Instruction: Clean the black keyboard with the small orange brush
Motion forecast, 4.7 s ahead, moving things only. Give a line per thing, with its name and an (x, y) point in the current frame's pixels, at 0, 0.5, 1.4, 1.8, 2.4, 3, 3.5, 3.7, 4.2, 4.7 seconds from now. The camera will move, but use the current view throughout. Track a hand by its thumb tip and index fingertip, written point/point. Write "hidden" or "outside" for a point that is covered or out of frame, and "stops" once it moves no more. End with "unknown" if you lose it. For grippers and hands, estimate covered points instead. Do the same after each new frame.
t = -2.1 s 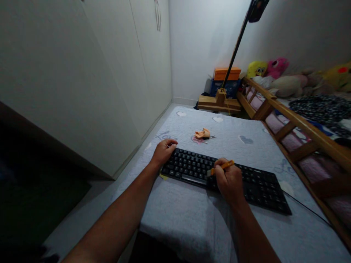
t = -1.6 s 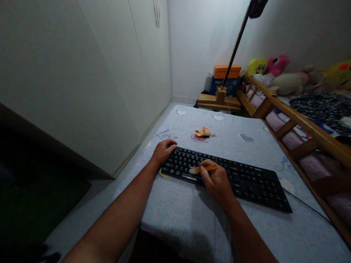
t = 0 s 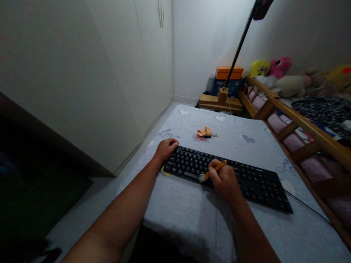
small orange brush: (213, 170) (229, 171) (232, 178) (248, 181) (250, 184) (254, 184) (280, 191) (272, 190) (265, 188) (254, 181)
right hand: (210, 167)/(210, 174) (224, 167)/(223, 176) (228, 174)/(227, 182) (244, 176)/(243, 184) (246, 178)/(245, 186) (249, 179)/(246, 184) (273, 184)/(269, 190) (266, 185)/(261, 191) (257, 183)/(252, 188) (247, 176)/(244, 183)

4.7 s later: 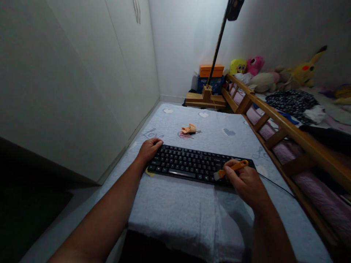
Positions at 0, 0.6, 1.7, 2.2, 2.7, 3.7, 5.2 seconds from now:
small orange brush: (230, 169) (191, 163) (215, 165) (230, 165) (232, 164) (219, 161) (189, 157)
left hand: (163, 142)/(163, 145) (163, 142)/(163, 145) (163, 142)/(164, 145) (163, 142)/(163, 146) (163, 142)/(163, 146) (163, 142)/(163, 145) (162, 135)/(163, 138)
right hand: (224, 166)/(223, 172) (189, 162)/(187, 165) (212, 162)/(211, 168) (225, 162)/(223, 168) (226, 161)/(224, 166) (217, 159)/(215, 164) (188, 155)/(187, 159)

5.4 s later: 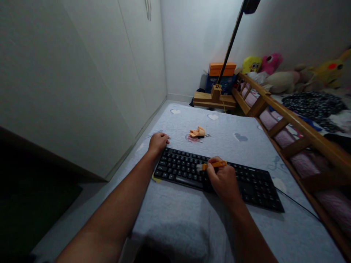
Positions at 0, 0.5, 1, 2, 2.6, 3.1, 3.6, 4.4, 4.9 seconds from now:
small orange brush: (212, 166) (239, 170) (240, 171) (253, 166) (241, 165) (239, 166) (211, 160) (210, 152) (218, 156)
right hand: (209, 164)/(207, 168) (238, 166)/(235, 171) (239, 168)/(236, 173) (246, 163)/(243, 165) (236, 163)/(233, 164) (235, 164)/(230, 165) (209, 160)/(206, 162) (208, 152)/(205, 154) (216, 154)/(214, 158)

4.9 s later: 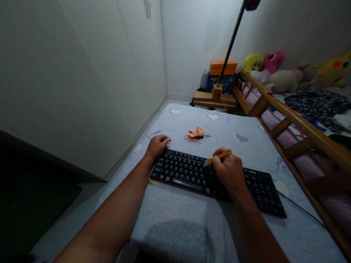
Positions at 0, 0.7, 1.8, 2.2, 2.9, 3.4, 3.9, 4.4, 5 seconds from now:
small orange brush: (217, 158) (228, 159) (250, 161) (226, 163) (253, 167) (256, 168) (260, 168) (272, 171) (265, 173)
right hand: (215, 156)/(212, 159) (229, 157)/(226, 161) (246, 160)/(242, 163) (225, 162)/(222, 165) (252, 165)/(248, 168) (255, 167)/(251, 169) (258, 166)/(253, 167) (266, 169)/(263, 170) (263, 169)/(259, 172)

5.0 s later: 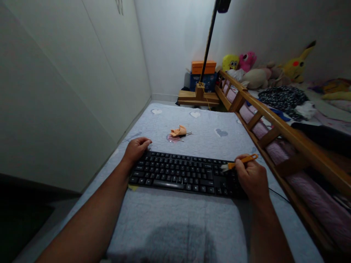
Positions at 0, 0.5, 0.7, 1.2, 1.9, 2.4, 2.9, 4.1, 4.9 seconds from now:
small orange brush: (239, 163) (238, 163) (250, 163) (236, 163) (242, 165) (233, 166) (254, 167) (251, 168) (250, 169)
right hand: (237, 160)/(234, 163) (236, 160)/(234, 163) (247, 160)/(244, 162) (235, 159)/(233, 163) (239, 162)/(236, 165) (231, 163)/(228, 167) (250, 164)/(246, 167) (248, 164)/(245, 168) (247, 163)/(244, 169)

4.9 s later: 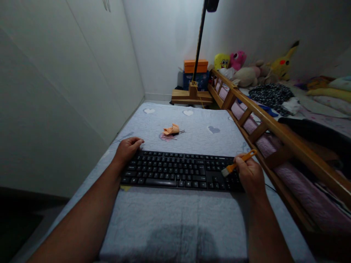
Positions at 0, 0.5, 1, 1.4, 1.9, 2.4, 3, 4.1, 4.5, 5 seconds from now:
small orange brush: (239, 163) (236, 157) (237, 160) (236, 165) (244, 160) (242, 164) (242, 164) (251, 166) (250, 162) (250, 171)
right hand: (237, 157)/(234, 163) (234, 154)/(230, 157) (233, 156)/(230, 161) (233, 159)/(231, 166) (241, 156)/(238, 160) (239, 158)/(236, 164) (239, 158)/(237, 164) (248, 160)/(246, 166) (246, 159)/(243, 162) (246, 162)/(246, 171)

